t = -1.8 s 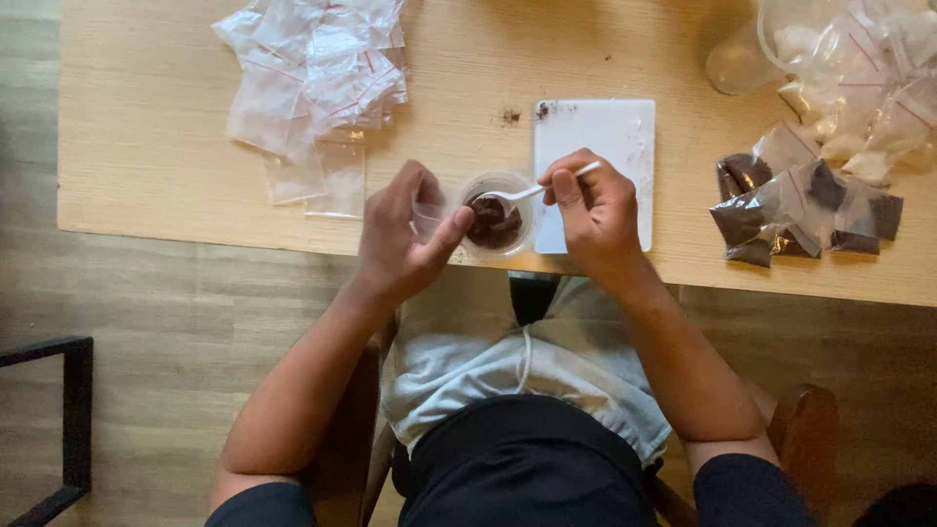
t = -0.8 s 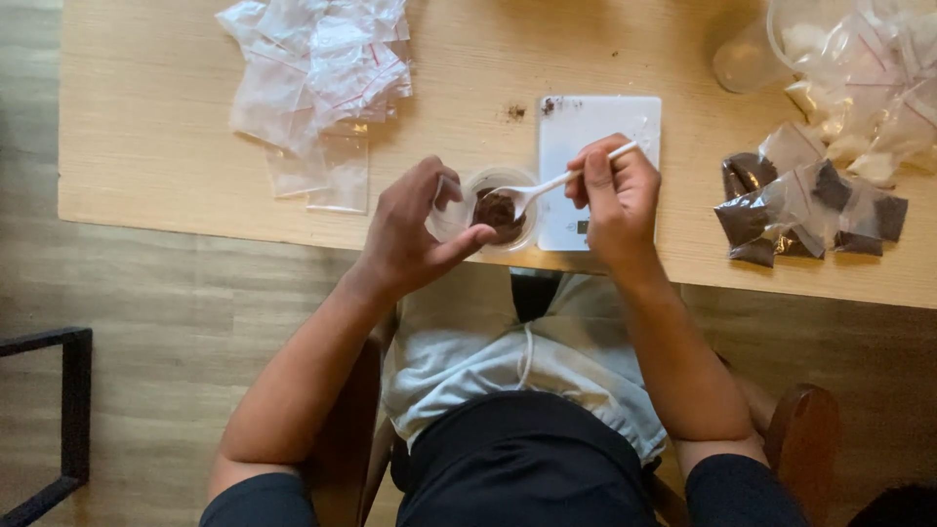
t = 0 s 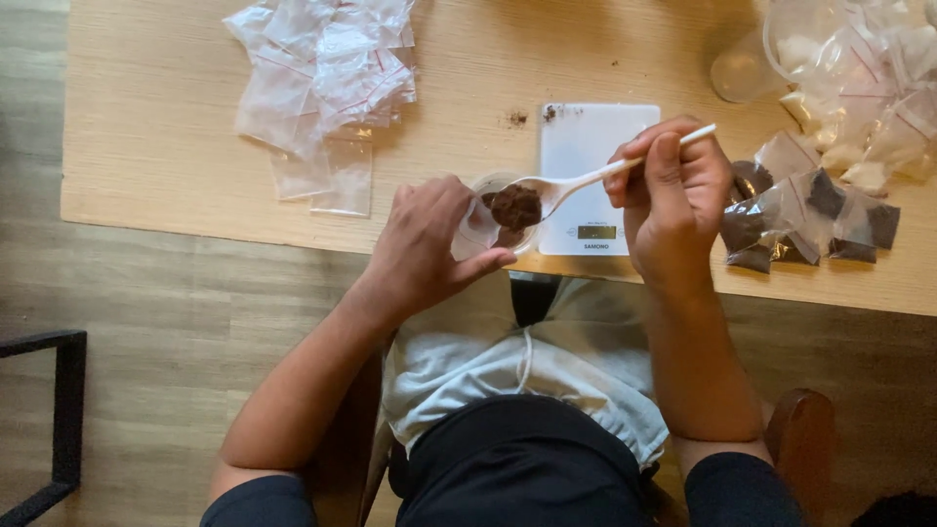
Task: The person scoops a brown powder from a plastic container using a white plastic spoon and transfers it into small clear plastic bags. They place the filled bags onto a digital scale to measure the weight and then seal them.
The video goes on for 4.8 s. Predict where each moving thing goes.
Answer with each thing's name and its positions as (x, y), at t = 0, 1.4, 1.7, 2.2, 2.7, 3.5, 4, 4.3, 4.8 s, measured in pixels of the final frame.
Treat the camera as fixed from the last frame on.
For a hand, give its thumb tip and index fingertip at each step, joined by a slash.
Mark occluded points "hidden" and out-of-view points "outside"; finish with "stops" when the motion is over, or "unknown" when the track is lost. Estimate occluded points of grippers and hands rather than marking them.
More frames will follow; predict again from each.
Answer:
white plastic spoon: (589, 179) (539, 175) (532, 176) (512, 186) (489, 242) (495, 265) (586, 191) (606, 185) (533, 206)
small clear zip bag: (476, 230) (479, 233) (478, 233) (478, 235) (471, 237) (460, 234) (464, 220) (455, 212) (440, 215)
left hand: (509, 256)/(476, 217) (517, 262)/(476, 219) (517, 264)/(476, 221) (515, 262)/(477, 220) (516, 281)/(475, 222) (497, 242)/(471, 204) (500, 237)/(466, 194) (490, 231)/(460, 188) (470, 216)/(440, 198)
right hand: (673, 131)/(635, 153) (575, 123)/(551, 160) (562, 125)/(539, 157) (527, 150)/(510, 175) (481, 229)/(480, 256) (495, 300)/(484, 289) (669, 185)/(618, 190) (701, 169)/(653, 177) (547, 201)/(533, 212)

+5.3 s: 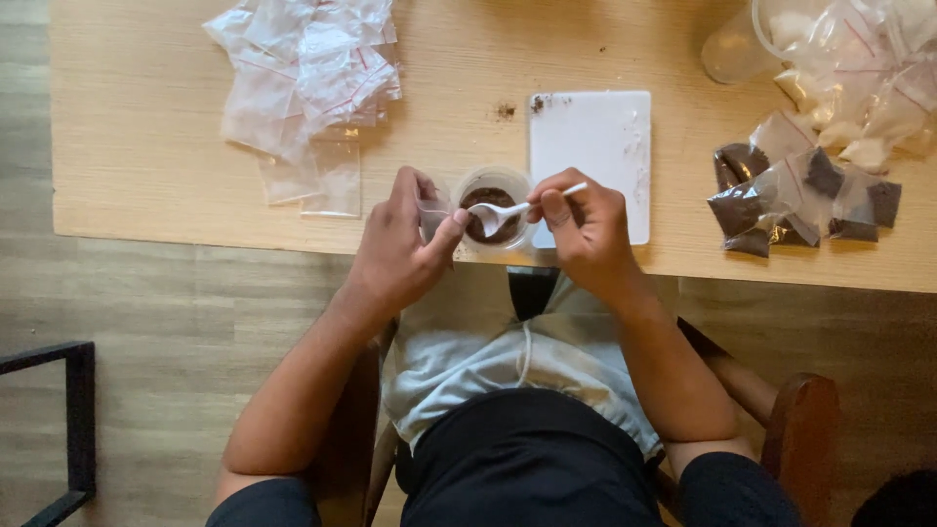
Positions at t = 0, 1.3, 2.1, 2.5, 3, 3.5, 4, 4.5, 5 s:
white plastic spoon: (523, 208) (572, 174) (548, 173) (533, 175) (492, 218) (522, 213) (520, 194) stops
small clear zip bag: (435, 217) (456, 223) (460, 224) (465, 226) (463, 221) (458, 210) (403, 199) (406, 200) (403, 182)
left hand: (462, 210)/(432, 199) (484, 242)/(462, 199) (490, 244)/(461, 208) (493, 243)/(462, 213) (488, 238)/(468, 201) (488, 228)/(457, 186) (387, 189)/(390, 154) (395, 183)/(387, 155) (404, 153)/(389, 142)
right hand: (548, 184)/(528, 204) (654, 139)/(612, 157) (604, 131)/(567, 161) (575, 136)/(544, 169) (493, 215)/(475, 218) (561, 226)/(519, 225) (537, 185)/(525, 176) (609, 242)/(629, 214) (589, 242)/(611, 221)

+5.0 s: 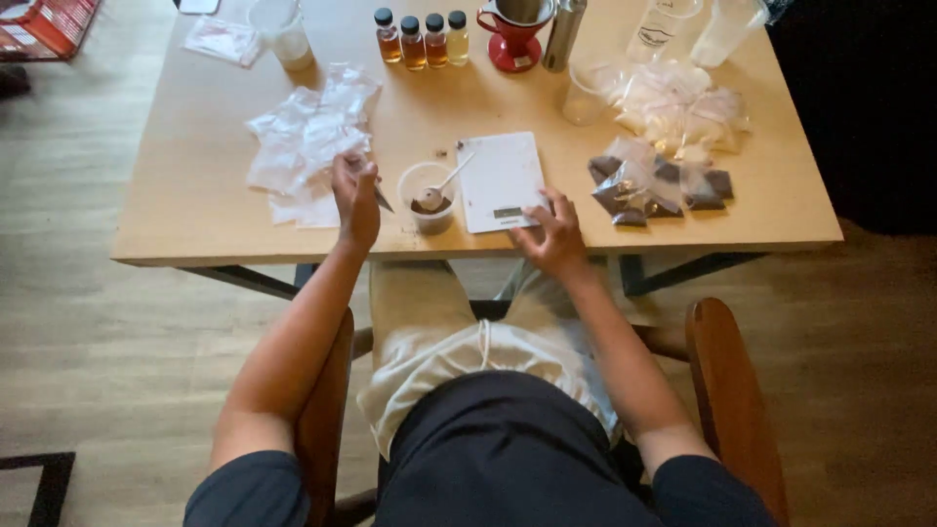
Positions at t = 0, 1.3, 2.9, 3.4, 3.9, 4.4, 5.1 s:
small clear zip bag: (370, 184) (492, 152) (500, 143) (500, 143) (500, 143) (510, 136) (519, 124)
left hand: (370, 161)/(361, 160) (502, 150)/(483, 146) (332, 133)/(341, 147) (330, 133)/(339, 148) (328, 140)/(340, 153) (332, 116)/(338, 123) (521, 114)/(515, 112)
right hand: (513, 229)/(525, 211) (492, 154)/(502, 162) unknown

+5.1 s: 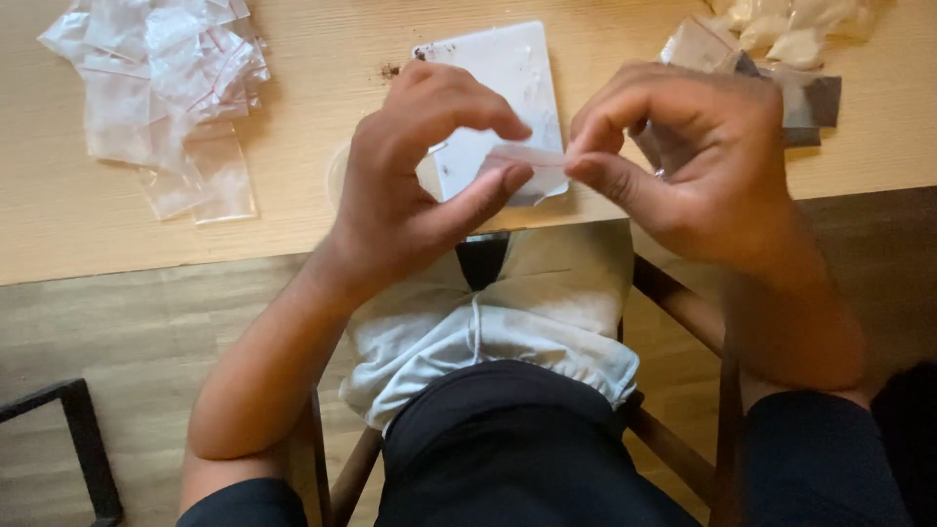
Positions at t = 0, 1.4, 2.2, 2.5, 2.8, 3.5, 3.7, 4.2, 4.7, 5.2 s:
small clear zip bag: (527, 161) (491, 163) (486, 167) (488, 170) (496, 164) (472, 168) (485, 164) (628, 125) (680, 66) (675, 83)
left hand: (532, 164)/(519, 140) (502, 160)/(513, 167) (526, 169)/(520, 168) (521, 163)/(512, 166) (506, 163)/(510, 163) (505, 169)/(489, 169) (497, 166)/(494, 170) (409, 154)/(358, 41) (92, 134)/(94, 135) (101, 175)/(78, 169)
right hand: (559, 155)/(580, 157) (542, 162)/(558, 159) (521, 168)/(529, 168) (519, 174)/(536, 165) (525, 158)/(543, 165) (514, 176)/(531, 168) (524, 164)/(547, 167) (663, 99)/(671, 107) (704, 63)/(706, 60) (732, 62)/(755, 23)

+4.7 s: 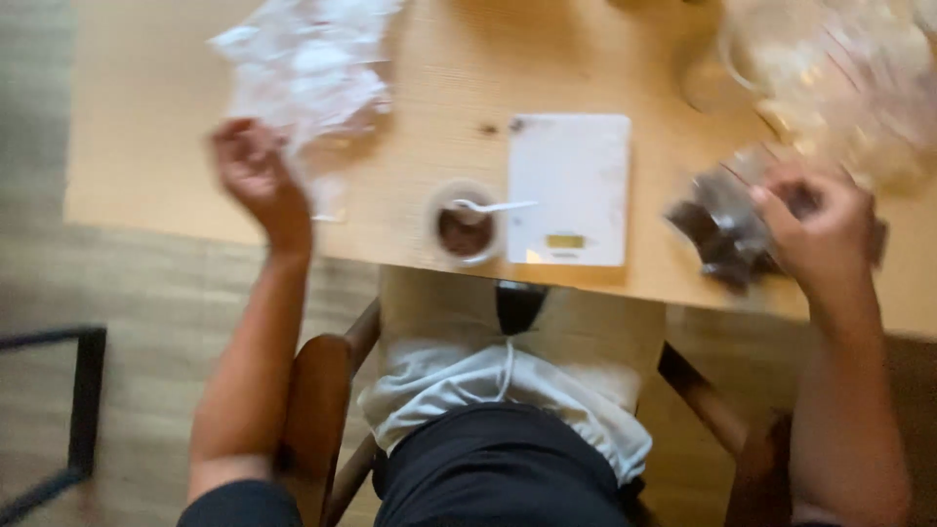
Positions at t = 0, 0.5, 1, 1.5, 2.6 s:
left hand: (257, 130)/(256, 130) (237, 160)/(220, 151) (308, 126)/(233, 101) (340, 137)/(317, 113) (311, 100)/(312, 107)
right hand: (765, 192)/(767, 191) (790, 197)/(816, 171) (784, 193)/(805, 172) (780, 197)/(797, 174) (775, 196)/(793, 175)

